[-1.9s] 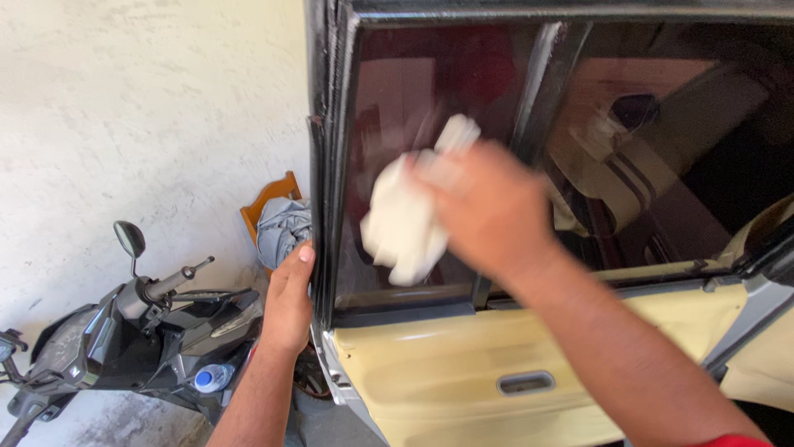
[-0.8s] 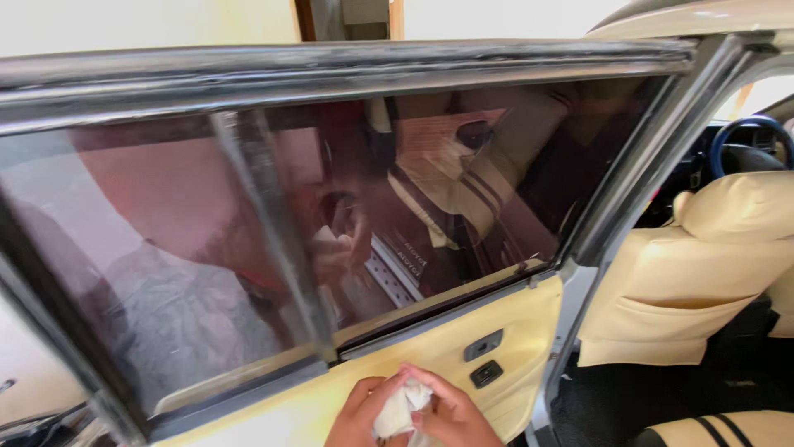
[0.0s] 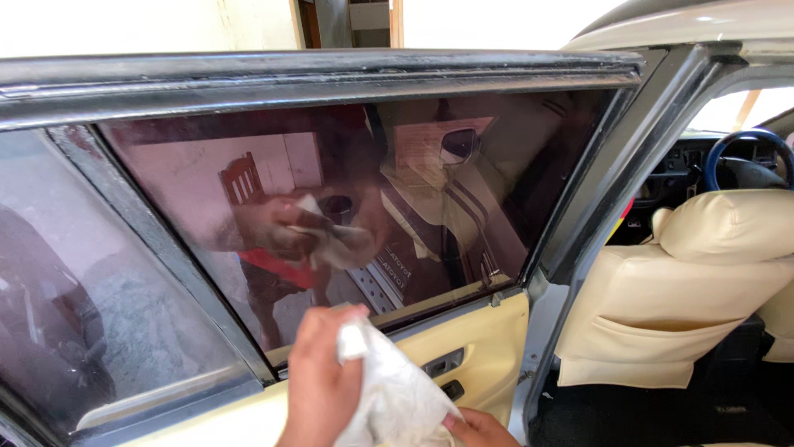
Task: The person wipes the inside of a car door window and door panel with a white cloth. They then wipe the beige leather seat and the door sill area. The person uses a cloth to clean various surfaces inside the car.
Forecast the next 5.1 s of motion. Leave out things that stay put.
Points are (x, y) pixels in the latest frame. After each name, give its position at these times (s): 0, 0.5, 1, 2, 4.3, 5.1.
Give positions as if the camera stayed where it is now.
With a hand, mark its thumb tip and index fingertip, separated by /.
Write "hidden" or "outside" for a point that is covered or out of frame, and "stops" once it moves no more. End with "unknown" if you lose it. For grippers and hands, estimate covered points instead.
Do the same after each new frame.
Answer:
white cloth: (391, 395) (503, 293) (457, 166) (462, 158) (424, 324) (401, 263)
left hand: (356, 340)/(360, 313) (350, 268)/(345, 218) (220, 84)/(161, 94) (228, 77)/(169, 93) unknown
right hand: (449, 420)/(439, 423) (522, 295)/(508, 281) (415, 166)/(424, 133) (427, 165)/(453, 147) (433, 328)/(426, 318) (396, 286)/(415, 279)

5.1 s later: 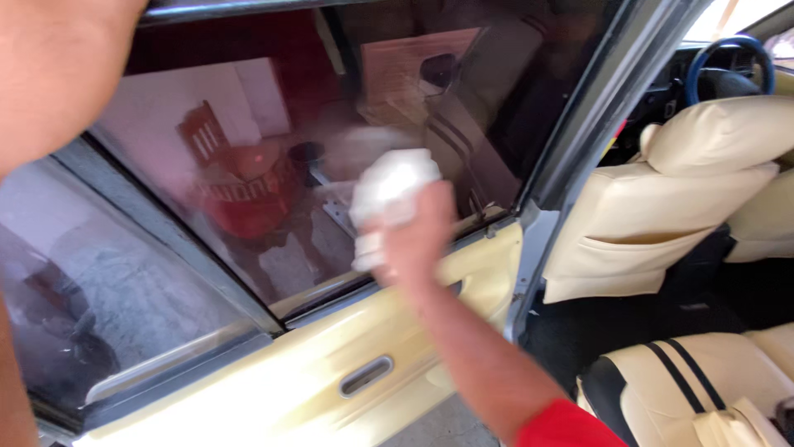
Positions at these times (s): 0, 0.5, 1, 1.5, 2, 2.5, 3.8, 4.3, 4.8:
white cloth: (391, 196) (532, 148) (443, 127) (192, 194) (477, 57) (279, 256) (525, 207) (262, 227) (446, 86)
right hand: (388, 220)/(407, 210) (514, 152)/(532, 141) (456, 141)/(471, 119) (223, 196)/(217, 150) (444, 73)/(465, 47) (275, 292)/(266, 270) (523, 229)/(527, 212) (308, 227)/(310, 213) (422, 131)/(436, 110)

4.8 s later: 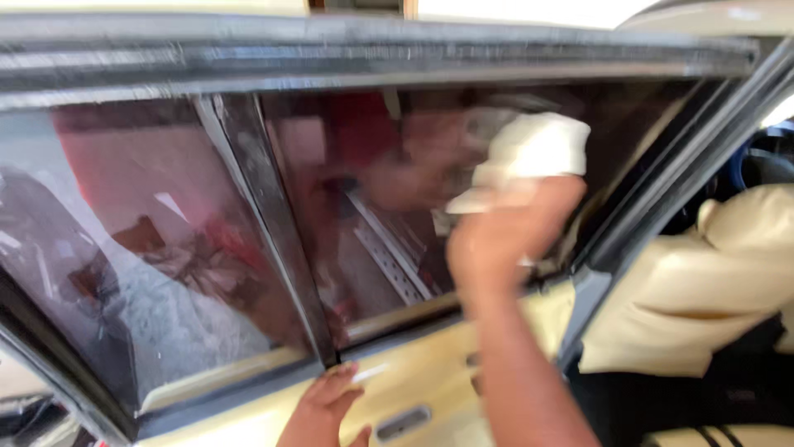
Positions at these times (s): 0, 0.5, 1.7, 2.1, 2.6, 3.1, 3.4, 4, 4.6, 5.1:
white cloth: (531, 155) (497, 271) outside outside outside outside outside outside outside (208, 415)
left hand: (363, 429)/(356, 391) (353, 433)/(348, 392) outside outside outside outside outside outside outside (135, 417)/(119, 399)
right hand: (499, 193)/(518, 176) (481, 264)/(491, 255) outside outside outside outside outside outside outside outside/(207, 408)

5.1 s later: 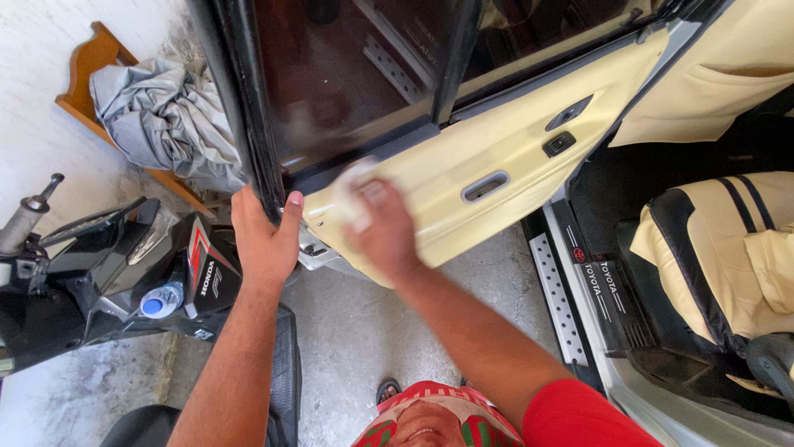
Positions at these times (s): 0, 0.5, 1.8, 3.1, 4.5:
white cloth: (356, 192) (391, 168) (394, 192) (500, 144) (457, 203)
left hand: (298, 194)/(273, 182) (299, 191)/(270, 178) (278, 197)/(272, 182) (283, 211)/(278, 199) (283, 211)/(277, 194)
right hand: (348, 223)/(358, 184) (375, 187)/(390, 159) (385, 204)/(407, 171) (484, 158)/(505, 139) (447, 209)/(464, 200)

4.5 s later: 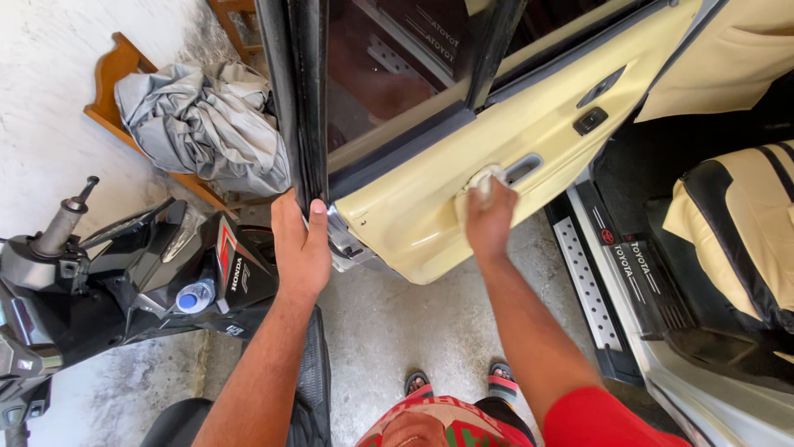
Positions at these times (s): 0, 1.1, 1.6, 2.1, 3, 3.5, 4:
white cloth: (481, 186) (508, 141) (516, 100) (468, 142) (559, 66) (560, 62) (588, 74)
left hand: (319, 203)/(310, 188) (321, 205)/(311, 191) (315, 203)/(309, 191) (363, 198)/(313, 177) (368, 196)/(319, 153) (375, 194)/(327, 150) (509, 184)/(513, 141)
right hand: (472, 194)/(488, 183) (505, 155)/(518, 148) (519, 118)/(529, 91) (470, 167)/(465, 150) (572, 71)/(578, 59) (564, 72)/(565, 49) (583, 87)/(607, 62)

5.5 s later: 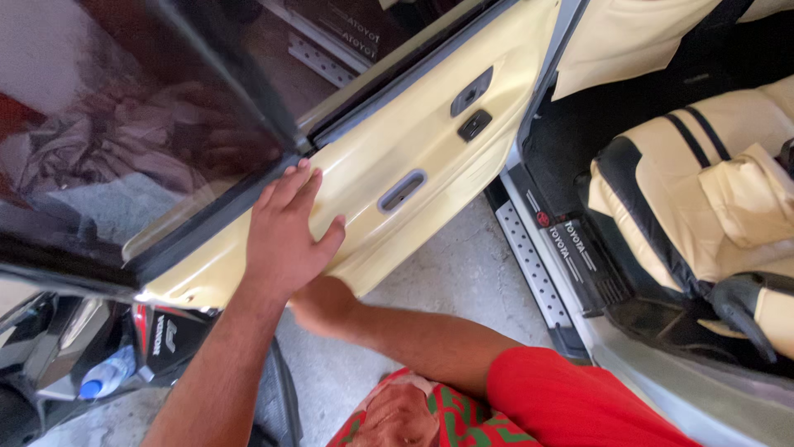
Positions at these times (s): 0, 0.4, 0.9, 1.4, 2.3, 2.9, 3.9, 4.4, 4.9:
white cloth: hidden (378, 211) (417, 206) (451, 179) (510, 62) (485, 72) (485, 36) (493, 41) (532, 14)
left hand: (338, 220)/(315, 173) (343, 224)/(316, 173) (341, 215)/(315, 171) (423, 153)/(406, 115) (416, 156)/(393, 111) (418, 157)/(395, 111) (414, 156)/(389, 110) (415, 157)/(390, 112) (419, 160)/(392, 113)
right hand: (304, 302)/(296, 290) (376, 219)/(377, 200) (417, 216)/(414, 194) (449, 171)/(443, 154) (504, 77)/(507, 54) (486, 78)/(485, 51) (483, 61)/(477, 33) (489, 73)/(484, 40) (525, 38)/(525, 14)

